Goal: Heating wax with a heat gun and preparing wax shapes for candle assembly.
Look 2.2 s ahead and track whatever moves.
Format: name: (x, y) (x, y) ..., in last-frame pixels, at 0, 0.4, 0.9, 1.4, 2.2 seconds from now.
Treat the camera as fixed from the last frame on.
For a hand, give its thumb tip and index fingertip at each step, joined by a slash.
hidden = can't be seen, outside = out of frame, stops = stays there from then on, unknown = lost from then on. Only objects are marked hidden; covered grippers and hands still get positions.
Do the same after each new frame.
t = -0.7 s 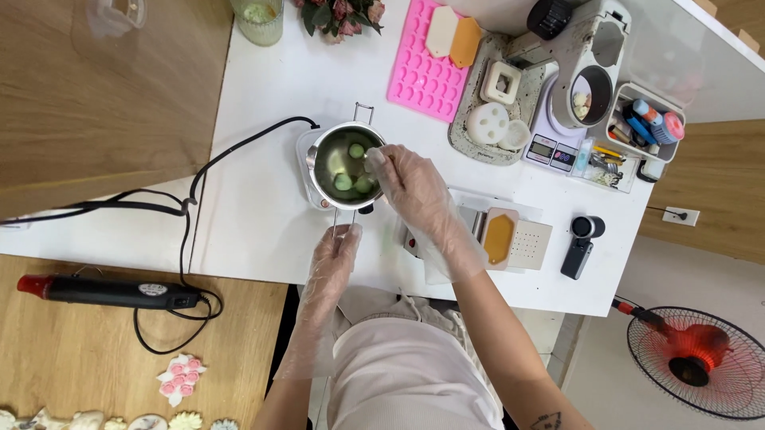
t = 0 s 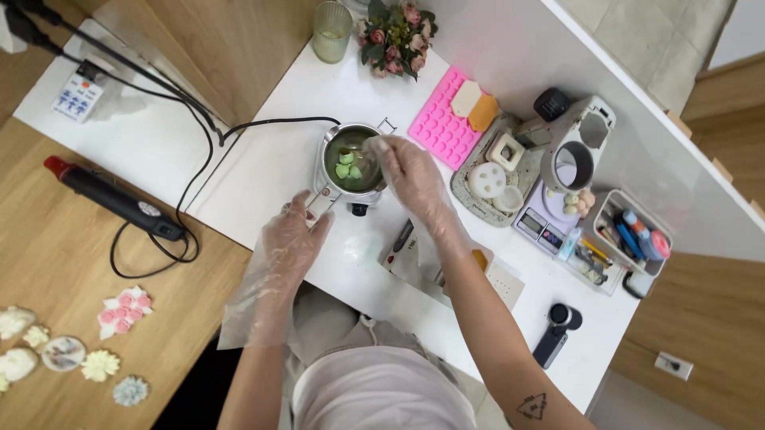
small metal stirring spoon: (359, 152) (370, 163) (363, 166) (345, 156) (338, 161)
left hand: (328, 217)/(306, 195) (320, 233)/(285, 208) (316, 233)/(283, 206) (297, 230)/(275, 198) (301, 223)/(285, 188)
right hand: (384, 136)/(376, 142) (390, 158)/(385, 149) (381, 168)/(375, 163) (353, 162)/(355, 154) (347, 167)/(352, 156)

